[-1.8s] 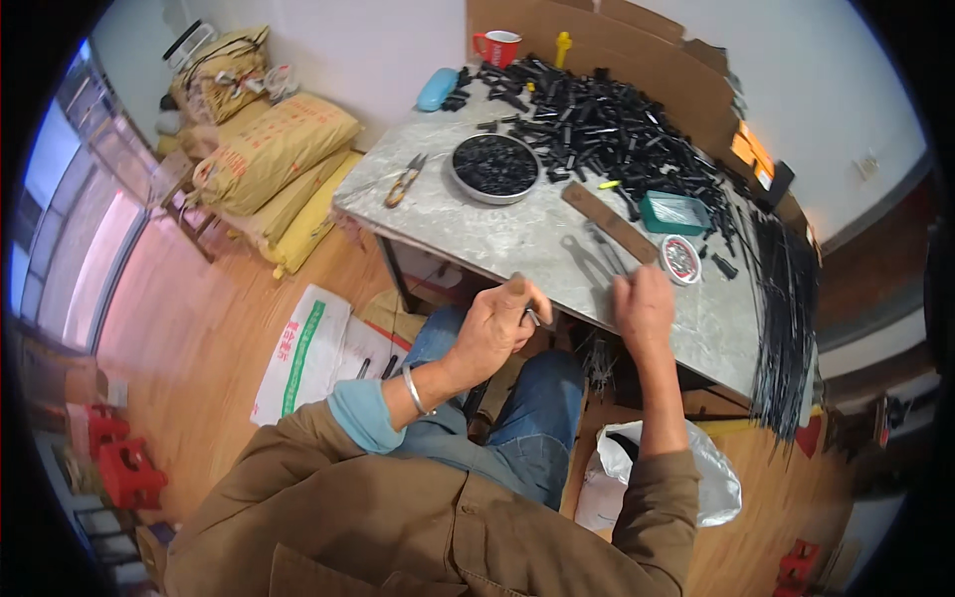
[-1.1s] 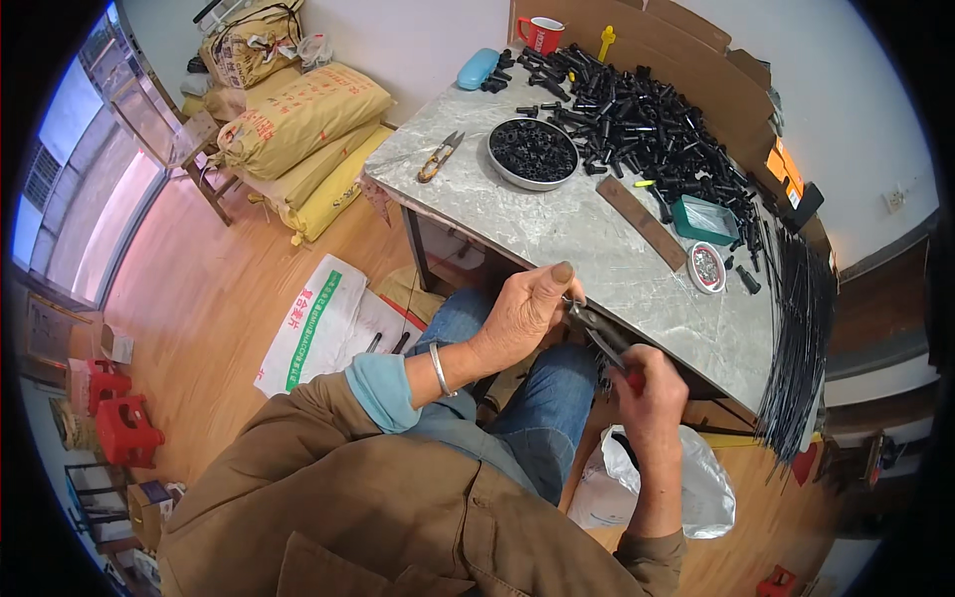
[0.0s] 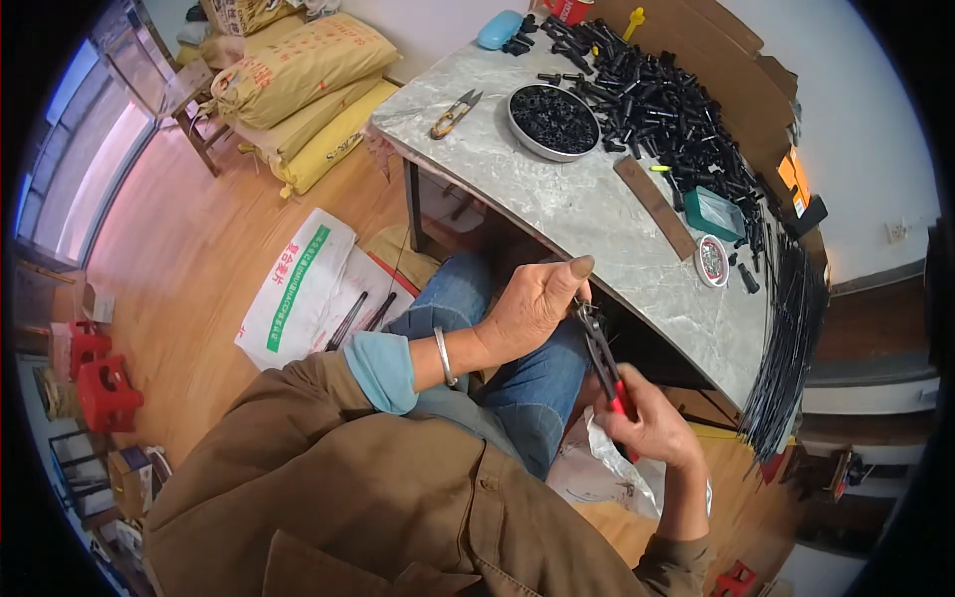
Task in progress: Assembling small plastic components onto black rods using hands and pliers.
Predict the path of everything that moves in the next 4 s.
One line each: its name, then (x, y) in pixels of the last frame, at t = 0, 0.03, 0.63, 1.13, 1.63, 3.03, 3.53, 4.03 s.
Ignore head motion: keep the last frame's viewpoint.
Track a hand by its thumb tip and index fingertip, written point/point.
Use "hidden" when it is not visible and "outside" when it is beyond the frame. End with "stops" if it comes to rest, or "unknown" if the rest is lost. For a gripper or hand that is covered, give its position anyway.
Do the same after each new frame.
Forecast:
red-handled pincer pliers: (609, 379) (612, 373) (589, 392) (569, 393) (587, 385) (595, 357) (725, 266) (738, 257)
left hand: (589, 264)/(581, 311) (584, 261)/(578, 308) (590, 269)/(582, 325) (588, 265)/(575, 322) (590, 258)/(581, 316) (586, 245)/(578, 303) unknown
right hand: (608, 414)/(606, 397) (609, 403)/(607, 381) (585, 402)/(555, 403) (560, 396)/(539, 427) (567, 391)/(550, 398) (572, 356)/(573, 393) (722, 276)/(728, 274) (732, 264)/(735, 267)

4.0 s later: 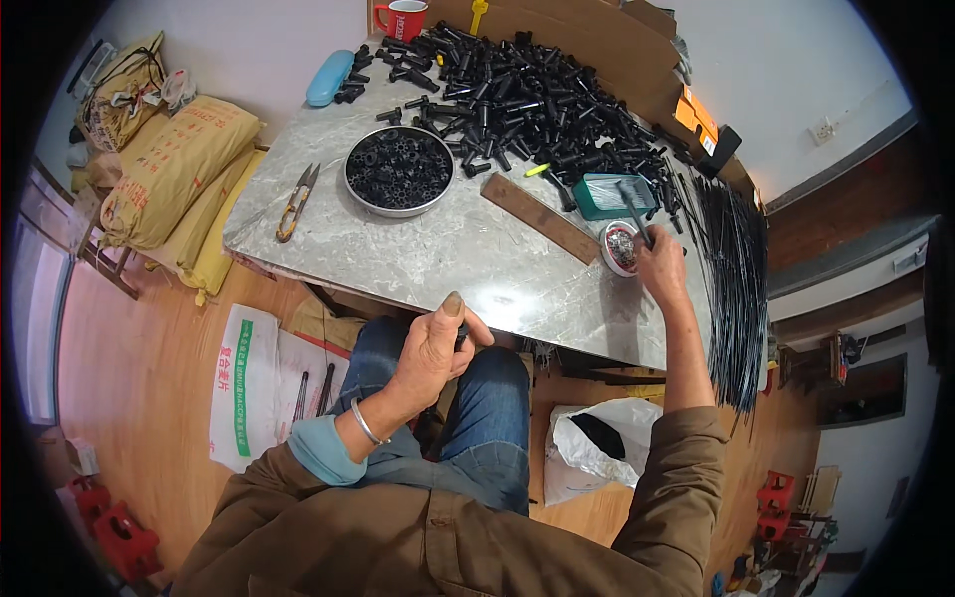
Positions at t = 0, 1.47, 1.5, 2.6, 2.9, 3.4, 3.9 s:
red-handled pincer pliers: (643, 230) (481, 333) (485, 332) (455, 344) (458, 348) (423, 382) (455, 448)
black rod assembly with plastic hub: hidden (401, 463) (395, 471) (303, 479) (300, 487) (300, 472) (301, 474)
left hand: (451, 295)/(483, 344) (436, 368)/(449, 316) (432, 367)/(448, 316) (379, 348)/(427, 317) (382, 354)/(428, 321) (360, 323)/(408, 335) (368, 321)/(429, 377)
right hand: (640, 237)/(645, 238) (459, 320)/(458, 322) (459, 319)/(455, 322) (425, 338)/(421, 351) (421, 341)/(418, 352) (391, 392)/(386, 374) (440, 462)/(415, 433)

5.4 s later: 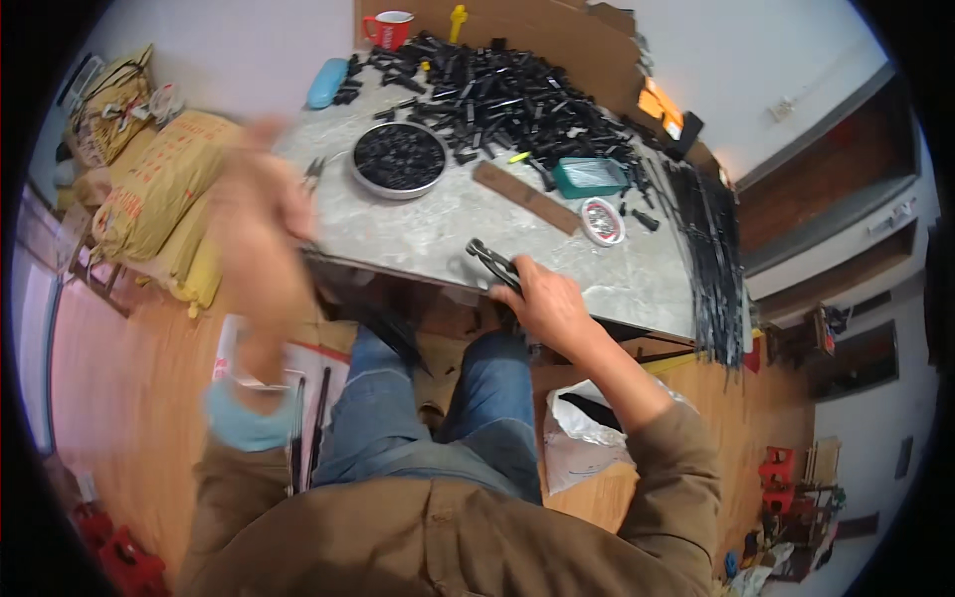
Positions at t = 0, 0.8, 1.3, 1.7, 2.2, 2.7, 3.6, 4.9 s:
red-handled pincer pliers: (512, 278) (530, 268) stops
black rod assembly with plastic hub: (358, 306) (298, 394) (287, 412) (301, 425) stops
bunch of thin black hinged rods: (718, 261) (718, 261) (718, 241) (758, 204) (687, 178) (689, 51) (617, 120) (584, 120)
left hand: (236, 155)/(293, 129) (257, 354)/(232, 346) (300, 364)/(303, 363) (438, 348)/(449, 342) (685, 152)/(681, 183) (717, 25)/(690, 46) (614, 79)/(606, 104) (587, 92)/(589, 94)
right hand: (497, 297)/(519, 281) (690, 257)/(706, 253) (717, 241)/(722, 250) (750, 193)/(748, 206) (641, 232)/(644, 216) (594, 83)/(583, 98) (601, 161)/(570, 161) (649, 218)/(654, 212)

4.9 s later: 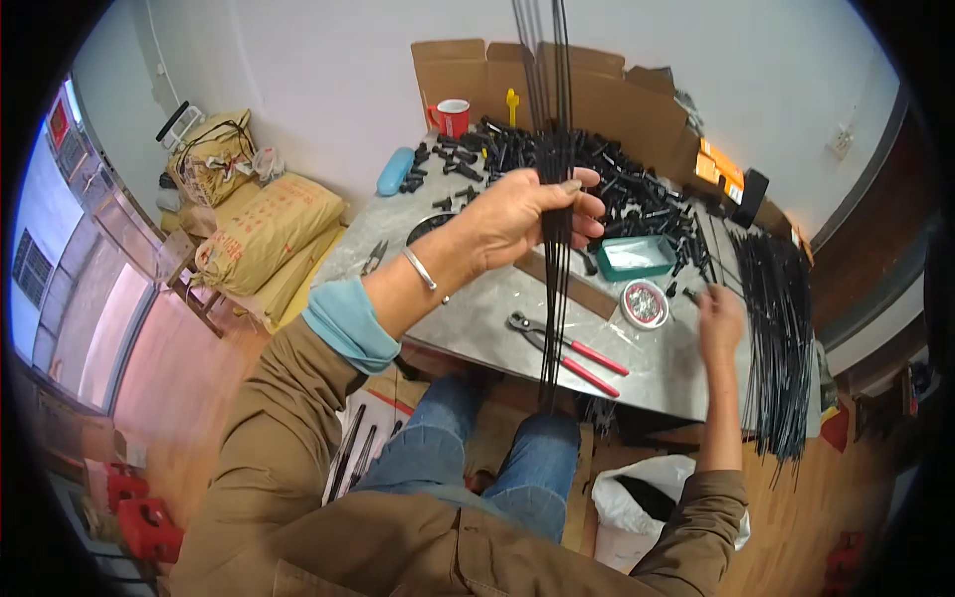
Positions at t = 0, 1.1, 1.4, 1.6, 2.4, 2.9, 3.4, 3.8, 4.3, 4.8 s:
bunch of thin black hinged rods: (557, 216) (498, 310) (495, 327) (538, 324) (532, 338) (526, 319) (529, 316) (527, 321) stops
short silver wire: hidden hidden hidden hidden hidden hidden hidden (609, 277) (584, 291) (583, 291)
left hand: (578, 183)/(592, 181) (484, 354)/(515, 364) (469, 381)/(496, 390) (524, 363)/(541, 364) (513, 396)/(548, 311) (561, 314)/(573, 312) (564, 309)/(576, 305) stops
right hand: (703, 298)/(709, 291) (486, 332)/(471, 271) (547, 274)/(537, 260) (604, 258)/(588, 218) (522, 323)/(509, 327) (546, 360)/(536, 325) (626, 255)/(630, 253) (618, 270)/(621, 268) (593, 298)/(598, 290) (595, 298)/(601, 292)

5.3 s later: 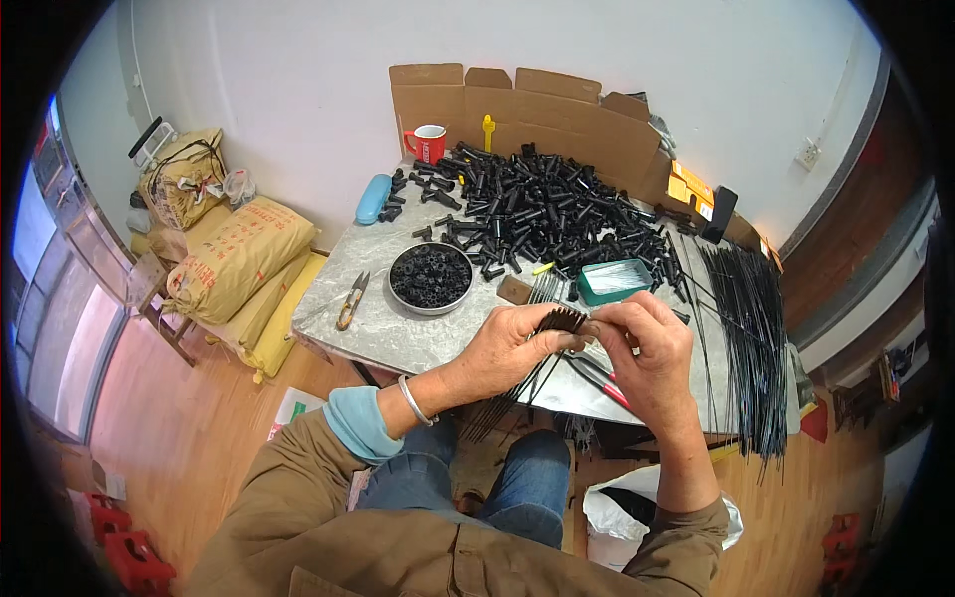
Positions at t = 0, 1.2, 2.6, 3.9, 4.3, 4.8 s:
bunch of thin black hinged rods: (528, 355) (533, 359) (532, 371) (531, 377) (524, 383) (524, 384)
short silver wire: (585, 319) (570, 317) (583, 304) (638, 336) (628, 372) (640, 381)
left hand: (571, 338)/(580, 335) (563, 355)/(574, 325) (532, 416)/(551, 348) (533, 419)/(544, 350) (529, 429)/(538, 361) (531, 426)/(543, 360)
right hand: (598, 325)/(603, 318) (583, 327)/(593, 312) (559, 271)/(569, 263) (628, 259)/(628, 255) (566, 282)/(565, 280) (563, 268)/(562, 265)

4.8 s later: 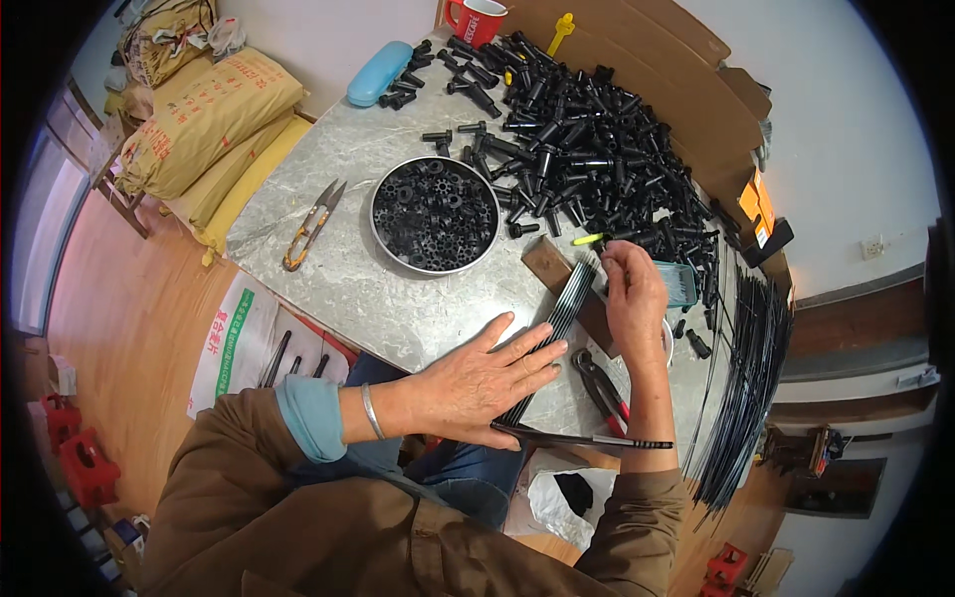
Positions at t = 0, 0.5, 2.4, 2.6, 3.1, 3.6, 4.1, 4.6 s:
bunch of thin black hinged rods: (522, 393) (516, 395) (517, 397) (516, 398) (514, 404) (509, 409) stops
short silver wire: (657, 443) (648, 447) (637, 413) (636, 410) (639, 424) (628, 428) stops
short silver wire: (598, 257) (590, 275) (588, 273) (590, 282) (577, 283) stops
short silver wire: hidden hidden hidden hidden hidden (630, 294) (602, 306) (598, 297)
left hand: (517, 445)/(554, 370) (513, 448)/(547, 373) (511, 448)/(549, 372) (511, 447)/(551, 372) (495, 456)/(541, 385) (493, 460)/(540, 389) unknown
right hand: (615, 256)/(614, 250) (604, 285)/(602, 279) (616, 286)/(617, 274) (617, 296)/(616, 291) (665, 288)/(668, 286) (646, 301)/(641, 291) (631, 323)/(627, 313) (630, 312)/(624, 303)

